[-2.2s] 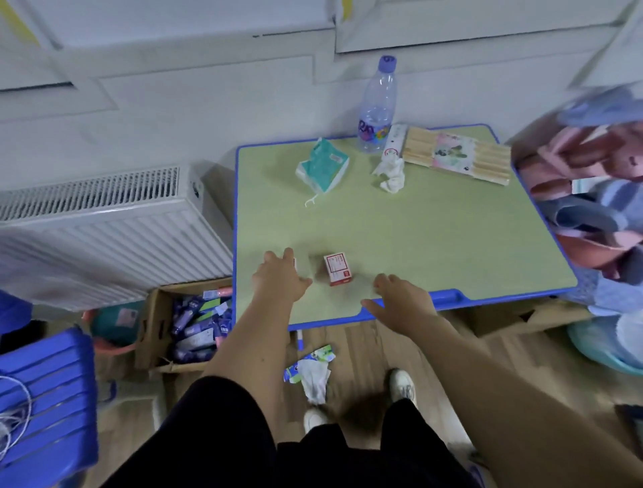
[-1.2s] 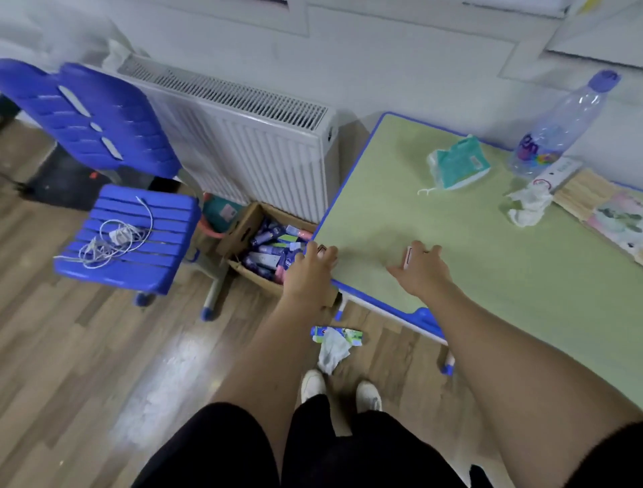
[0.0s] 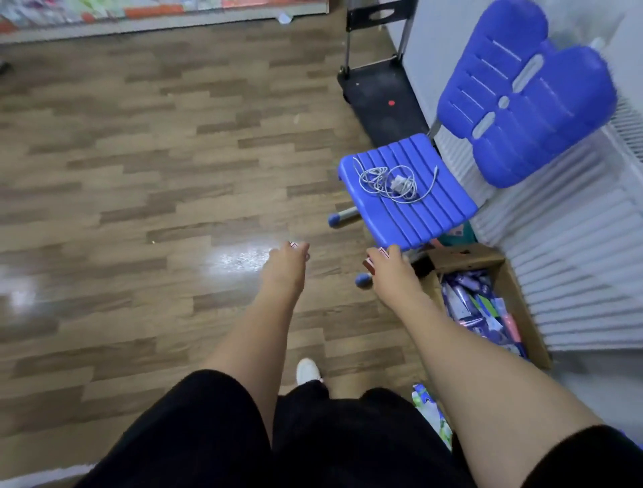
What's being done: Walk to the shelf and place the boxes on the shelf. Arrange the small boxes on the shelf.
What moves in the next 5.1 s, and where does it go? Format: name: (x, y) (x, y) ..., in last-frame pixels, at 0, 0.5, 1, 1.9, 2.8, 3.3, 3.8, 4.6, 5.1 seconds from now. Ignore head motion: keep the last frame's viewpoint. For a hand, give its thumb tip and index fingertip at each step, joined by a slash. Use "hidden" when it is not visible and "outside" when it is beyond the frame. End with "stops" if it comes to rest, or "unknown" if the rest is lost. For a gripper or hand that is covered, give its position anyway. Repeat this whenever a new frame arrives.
small red and white box: (294, 246) (252, 157) (226, 69) outside outside outside outside outside outside
small red and white box: (374, 262) (312, 159) (276, 66) outside outside outside outside outside outside
left hand: (294, 259)/(299, 253) (248, 166)/(254, 159) (223, 76)/(230, 72) outside outside outside outside outside outside
right hand: (378, 270)/(371, 249) (319, 166)/(307, 156) (282, 68)/(273, 65) outside outside outside outside outside outside

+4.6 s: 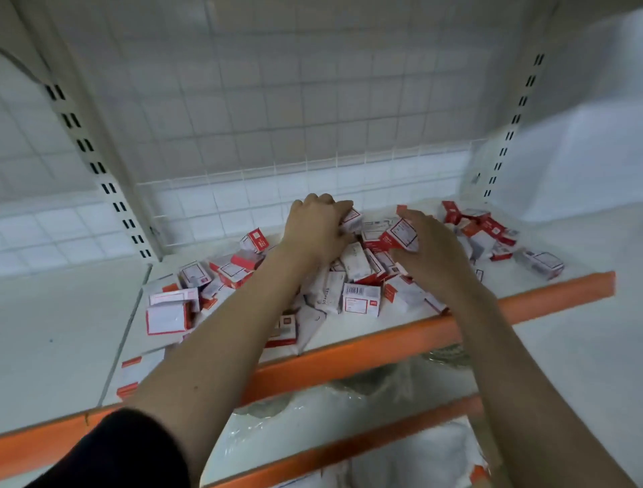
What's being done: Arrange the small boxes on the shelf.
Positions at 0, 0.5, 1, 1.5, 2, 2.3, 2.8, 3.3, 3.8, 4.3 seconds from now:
small red and white box: (350, 218) (355, 227) (326, 235) hidden hidden hidden hidden hidden hidden hidden
small red and white box: (402, 234) (396, 235) (378, 233) (342, 230) (225, 245) (149, 275) hidden hidden hidden hidden
red and white paper clip box: (168, 318) (168, 318) (168, 318) (168, 318) (168, 318) (168, 318) (168, 318) (168, 315) (180, 295) (194, 321)
left hand: (349, 228)/(346, 210) (357, 227)/(351, 220) (326, 234)/(322, 213) (292, 257)/(283, 237) (149, 273)/(148, 252) (64, 289)/(72, 268) (107, 309)/(119, 276) (113, 300)/(121, 271) (132, 310)/(144, 284) (146, 382)/(165, 345)
right hand: (389, 246)/(398, 207) (385, 244)/(393, 209) (371, 233)/(381, 210) (331, 234)/(331, 215) (212, 246)/(220, 227) (132, 278)/(144, 258) (161, 303)/(172, 282) (165, 324)/(162, 285) (168, 306)/(180, 267) (174, 332)/(190, 303)

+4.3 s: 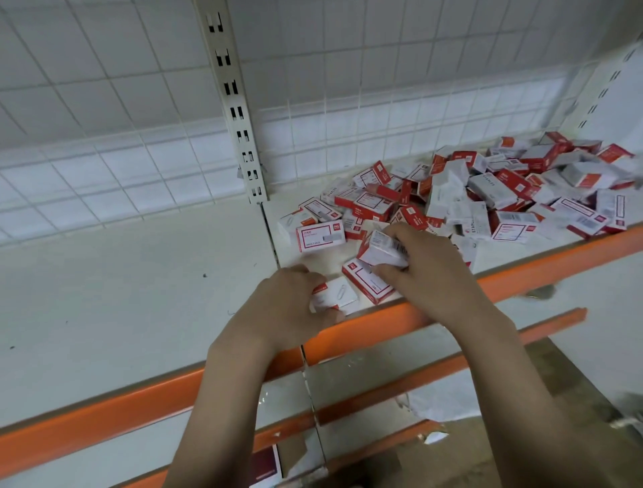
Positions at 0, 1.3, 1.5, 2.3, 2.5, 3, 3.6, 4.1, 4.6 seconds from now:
white paper clip box with orange stripe: (335, 296) (216, 241) (175, 239) (44, 261) (64, 252) (119, 242) (111, 245) (107, 249) (113, 246)
red and white paper clip box: (384, 250) (312, 209) (279, 208) (197, 232) (210, 236) (220, 255) (219, 217) (231, 202) (230, 199)
left hand: (346, 309)/(336, 278) (217, 255)/(202, 213) (175, 253)/(159, 207) (39, 282)/(27, 240) (60, 272)/(50, 233) (118, 256)/(111, 222) (110, 256)/(99, 225) (103, 260)/(94, 230) (105, 255)/(101, 224)
right hand: (368, 261)/(373, 232) (302, 230)/(288, 190) (266, 228)/(250, 190) (183, 255)/(170, 211) (175, 257)/(203, 219) (205, 256)/(204, 238) (208, 236)/(207, 204) (215, 224)/(218, 195) (202, 217)/(218, 195)

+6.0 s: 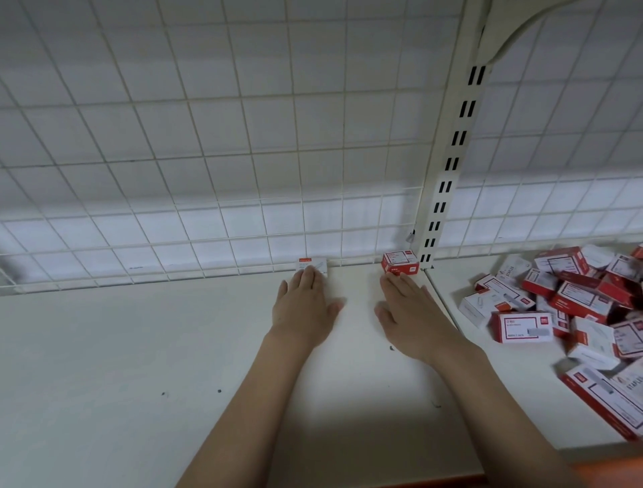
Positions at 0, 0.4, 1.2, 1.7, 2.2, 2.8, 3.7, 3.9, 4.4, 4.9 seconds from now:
flat red and white staple box: (523, 327) (523, 327) (523, 327) (523, 327) (518, 327) (602, 321) (533, 318) (479, 316) (405, 321) (374, 321)
white paper clip box with orange stripe: (484, 306) (484, 306) (484, 306) (484, 306) (484, 306) (495, 307) (453, 295) (411, 307) (324, 328) (279, 332)
left hand: (341, 294)/(318, 266) (342, 294)/(318, 264) (367, 314)/(352, 286) (479, 347)/(457, 298) (461, 340)/(428, 288) (513, 317)/(476, 276) (466, 298)/(441, 273) (424, 310)/(418, 269) (341, 344)/(322, 311) (306, 338)/(272, 300)
right hand: (379, 302)/(380, 271) (381, 309)/(383, 275) (420, 332)/(433, 288) (551, 365)/(549, 308) (526, 338)/(514, 306) (603, 326)/(602, 303) (529, 321)/(544, 316) (475, 320)/(483, 309) (403, 326)/(409, 315) (372, 326)/(377, 318)

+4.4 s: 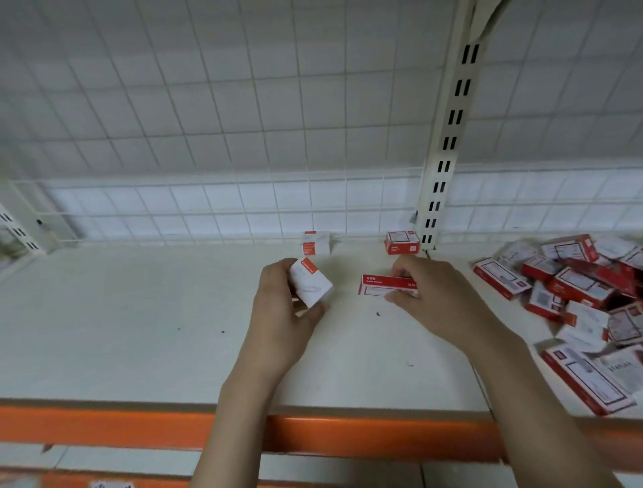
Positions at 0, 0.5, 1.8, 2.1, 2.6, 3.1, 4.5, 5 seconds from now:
flat red and white staple box: (388, 286) (362, 285) (383, 303) (392, 307) (381, 317) (331, 312) (244, 258) (240, 248)
white paper clip box with orange stripe: (309, 282) (274, 284) (320, 258) (322, 256) (315, 257) stops
left hand: (324, 298)/(308, 266) (295, 291)/(270, 257) (313, 256)/(319, 252) (314, 255)/(319, 250) (304, 275)/(304, 245) (271, 345)/(262, 337) (179, 276)/(182, 249) (172, 271)/(177, 251)
right hand: (385, 290)/(391, 281) (357, 289)/(363, 281) (376, 303)/(383, 297) (387, 308)/(393, 305) (372, 316)/(378, 302) (335, 325)/(338, 294) (220, 272)/(232, 253) (212, 261)/(229, 245)

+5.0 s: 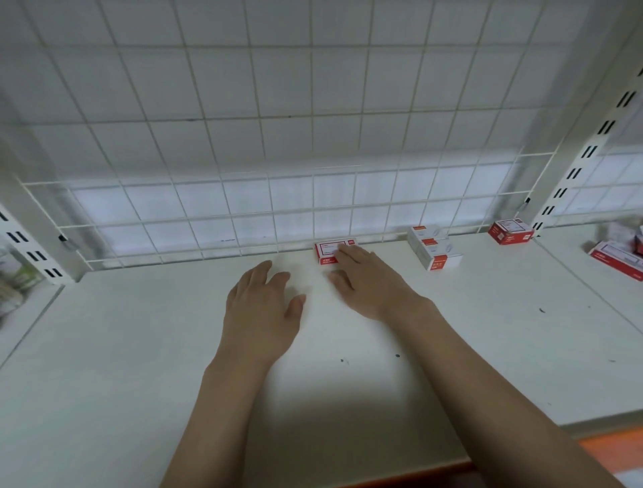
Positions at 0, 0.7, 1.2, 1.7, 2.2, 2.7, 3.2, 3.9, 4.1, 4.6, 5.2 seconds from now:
long red and white staple box: outside outside outside outside outside outside outside outside outside outside (601, 325)
left hand: (300, 289)/(287, 262) (314, 285)/(301, 256) (441, 296)/(415, 258) (597, 323)/(557, 281) (619, 311)/(584, 269) outside/(609, 247) outside outside outside outside outside/(614, 278)
right hand: (332, 270)/(335, 248) (332, 276)/(343, 241) (506, 296)/(508, 252) outside outside outside outside outside outside outside outside

